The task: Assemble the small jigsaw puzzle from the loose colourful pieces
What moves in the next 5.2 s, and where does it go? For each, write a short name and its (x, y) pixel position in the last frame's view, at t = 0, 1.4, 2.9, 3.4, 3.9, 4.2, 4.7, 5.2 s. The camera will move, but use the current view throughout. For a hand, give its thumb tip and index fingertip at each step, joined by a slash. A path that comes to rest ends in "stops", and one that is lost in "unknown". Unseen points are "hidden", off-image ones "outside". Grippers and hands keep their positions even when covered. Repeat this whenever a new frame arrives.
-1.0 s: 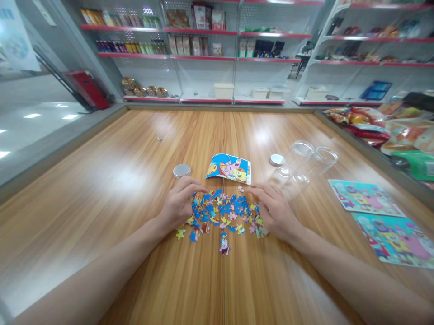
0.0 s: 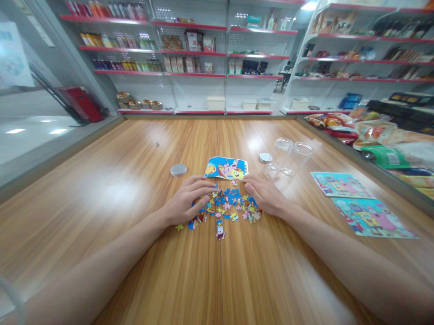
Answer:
pink puzzle piece: hidden hidden (231, 207) (230, 213) (230, 217) (229, 219) (228, 223) (226, 244)
yellow puzzle piece: hidden hidden hidden hidden hidden hidden (229, 217) (224, 236)
left hand: (208, 199)/(219, 191) (211, 216)/(218, 217) (204, 217)/(217, 216) (210, 219)/(225, 218) (210, 221)/(222, 224) (208, 230)/(222, 240) (210, 223)/(218, 234) (211, 223)/(223, 231)
right hand: (247, 185)/(240, 184) (239, 205)/(236, 206) (234, 214)/(234, 217) (237, 215)/(241, 221) (232, 226)/(227, 224) (232, 223)/(232, 224) (234, 227)/(243, 233) (232, 249)/(241, 252)

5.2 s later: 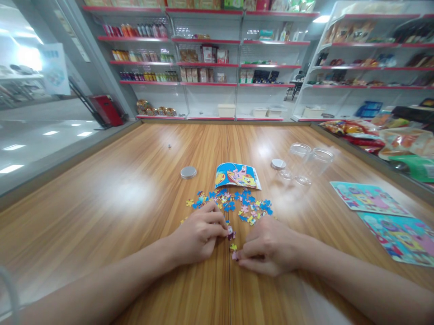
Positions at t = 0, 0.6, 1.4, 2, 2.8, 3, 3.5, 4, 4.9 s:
joined strip of puzzle pieces: (230, 232) (228, 245) (229, 245) (230, 245) (230, 243) (230, 242) (230, 242) (230, 242) (232, 248)
pink puzzle piece: (235, 255) (239, 252) (239, 248) (239, 249) (238, 250) (238, 250) (237, 250) (237, 250) (236, 222)
yellow puzzle piece: (233, 246) (238, 243) (241, 242) (240, 241) (241, 243) (240, 243) (239, 244) (238, 244) (233, 221)
left hand: (219, 230)/(232, 240) (216, 242)/(225, 258) (218, 241)/(228, 255) (218, 241)/(227, 254) (217, 241)/(228, 254) (218, 241)/(228, 254) (217, 240)/(228, 254) (220, 240)/(229, 253) (220, 247)/(232, 260)
right hand: (242, 262)/(252, 267) (246, 256)/(258, 262) (242, 253)/(238, 243) (243, 250)/(239, 243) (243, 252)/(238, 243) (243, 251)/(237, 242) (243, 251)/(238, 238) (242, 251)/(238, 239) (255, 205)/(252, 206)

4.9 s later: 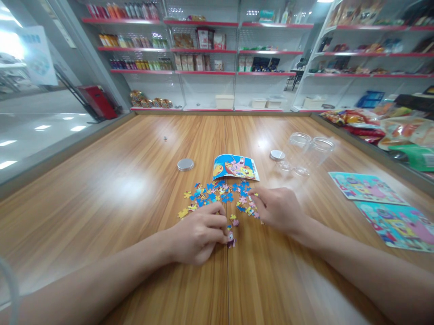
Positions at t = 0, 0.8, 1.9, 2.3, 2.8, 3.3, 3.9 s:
left hand: (218, 237)/(230, 249) (214, 211)/(227, 207) (230, 244)/(245, 243) (228, 248)/(240, 255) (217, 205)/(223, 201) (221, 222)/(235, 192) (220, 276)/(198, 282)
right hand: (254, 196)/(251, 197) (248, 203)/(247, 202) (245, 194)/(246, 192) (247, 193)/(249, 192) (248, 192)/(253, 198) (261, 192)/(252, 187) (268, 206)/(261, 215)

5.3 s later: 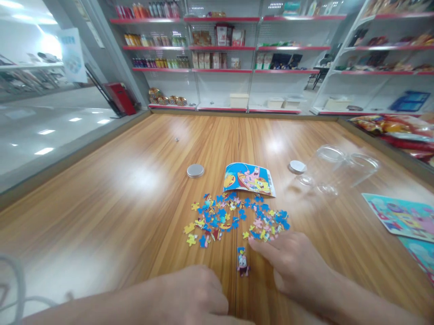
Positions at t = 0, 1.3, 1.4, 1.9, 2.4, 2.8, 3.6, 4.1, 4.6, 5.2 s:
joined strip of puzzle pieces: (242, 262) (234, 265) (235, 265) (235, 257) (235, 266) (237, 271) (237, 266) (237, 267) (241, 268) (238, 266)
blue and pink puzzle piece: (252, 238) (235, 256) (235, 248) (236, 251) (241, 267) (244, 262) (248, 259) (248, 262) (251, 260) (247, 254)
right hand: (276, 259)/(253, 249) (261, 276)/(239, 267) (260, 266)/(238, 256) (252, 267)/(242, 260) (260, 277)/(255, 288) (259, 278)/(255, 284) (265, 280)/(257, 288) (266, 283)/(257, 292) (271, 284)/(263, 291) (263, 258)/(258, 267)

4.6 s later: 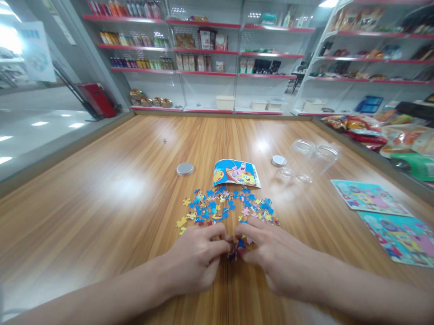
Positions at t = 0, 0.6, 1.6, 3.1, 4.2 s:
blue and pink puzzle piece: (241, 243) (237, 238) (238, 243) (234, 242) (231, 241)
left hand: (218, 251)/(232, 257) (219, 248)/(237, 247) (216, 250)/(233, 259) (218, 253)/(237, 254) (218, 257)/(233, 256)
right hand: (259, 260)/(252, 267) (251, 239)/(247, 248) (244, 246)/(244, 245) (253, 263)/(248, 258) (247, 260)/(241, 257)

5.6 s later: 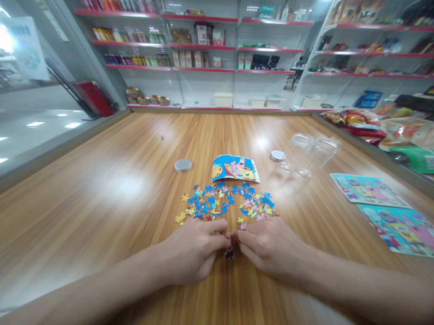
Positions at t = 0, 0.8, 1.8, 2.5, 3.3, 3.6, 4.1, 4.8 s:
blue and pink puzzle piece: (230, 236) hidden (233, 235) (231, 235) hidden hidden (236, 232) (241, 237)
left hand: (216, 247)/(229, 252) (224, 245)/(235, 241) (224, 248)/(233, 244) (222, 248)/(233, 248) (224, 244)/(231, 243) (224, 243)/(230, 241) (226, 246)/(228, 241) (227, 240)/(233, 234)
right hand: (241, 239)/(246, 247) (244, 234)/(243, 239) (242, 241)/(247, 250) (240, 241)/(242, 245) (241, 236)/(243, 243) (241, 234)/(242, 239) (243, 232)/(234, 217) (250, 230)/(243, 230)

